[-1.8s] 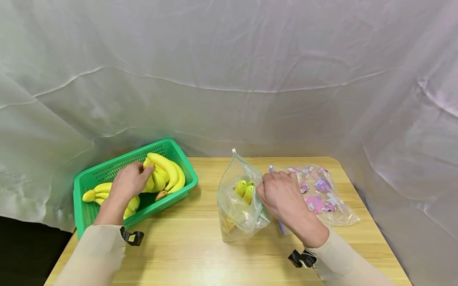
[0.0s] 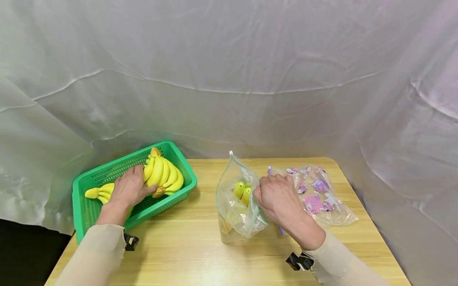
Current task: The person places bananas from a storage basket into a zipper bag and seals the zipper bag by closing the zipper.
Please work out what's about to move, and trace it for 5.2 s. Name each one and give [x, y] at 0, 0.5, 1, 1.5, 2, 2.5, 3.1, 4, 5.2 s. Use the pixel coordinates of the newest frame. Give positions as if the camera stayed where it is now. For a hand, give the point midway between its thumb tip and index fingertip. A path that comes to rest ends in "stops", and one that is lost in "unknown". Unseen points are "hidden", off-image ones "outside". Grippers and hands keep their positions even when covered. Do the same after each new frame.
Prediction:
bunch of yellow bananas: [155, 169] [152, 174] [154, 167] [164, 161] [186, 164] [208, 167] [234, 155] [239, 175] [241, 190]
clear zipper bag with green cartoon print: [239, 202] [239, 202] [239, 202] [240, 202] [243, 202] [244, 203] [243, 211] [248, 220] [249, 224]
left hand: [151, 176] [145, 185] [146, 174] [154, 173] [179, 177] [203, 173] [229, 162] [238, 180] [237, 190]

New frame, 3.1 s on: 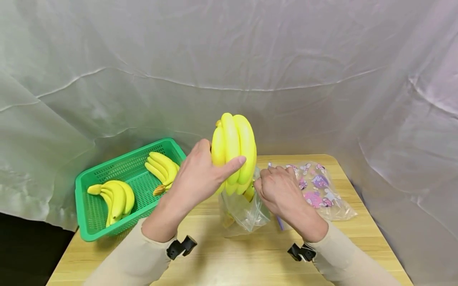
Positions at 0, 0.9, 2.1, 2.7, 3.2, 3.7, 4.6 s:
bunch of yellow bananas: [235, 151] [239, 170] [241, 186] [244, 179] [244, 173] [246, 173] [240, 195]
bunch of yellow bananas: [240, 203] hidden hidden hidden [221, 218] [222, 216] [218, 204]
clear zipper bag with green cartoon print: [244, 207] [248, 214] [250, 219] [245, 216] [233, 211] [233, 210] [231, 195]
left hand: [230, 158] [238, 176] [237, 185] [236, 189] [236, 183] [231, 189] [216, 155]
right hand: [266, 184] [269, 180] [269, 181] [275, 176] [275, 171] [279, 174] [278, 170]

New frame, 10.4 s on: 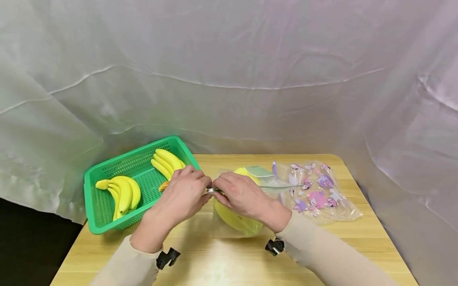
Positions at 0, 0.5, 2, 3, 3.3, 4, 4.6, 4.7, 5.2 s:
bunch of yellow bananas: [243, 216] [243, 217] [243, 213] [240, 207] [240, 207] [239, 203] stops
bunch of yellow bananas: [227, 217] [226, 216] [224, 211] [223, 210] stops
right hand: [215, 192] [214, 194] [230, 189] [238, 187] [239, 187] [245, 186] [251, 184] [252, 184] [257, 183]

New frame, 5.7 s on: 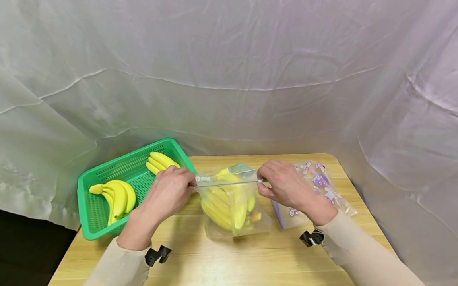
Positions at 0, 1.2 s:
clear zipper bag with green cartoon print: [235, 200] [234, 188]
left hand: [196, 190] [195, 156]
right hand: [262, 181] [278, 146]

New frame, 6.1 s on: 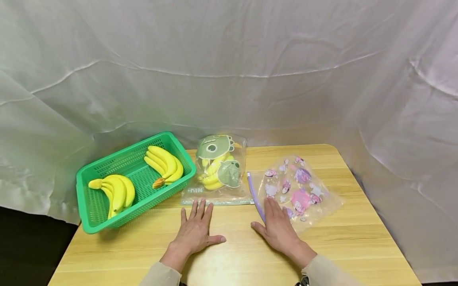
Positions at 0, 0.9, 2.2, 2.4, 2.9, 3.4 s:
clear zipper bag with pink and purple print: [294, 193] [298, 199] [228, 200] [223, 212] [234, 214] [231, 216]
left hand: [220, 220] [229, 220] [199, 196] [209, 204] [202, 203] [208, 207]
right hand: [262, 209] [268, 200] [264, 191] [256, 199] [276, 190] [267, 196]

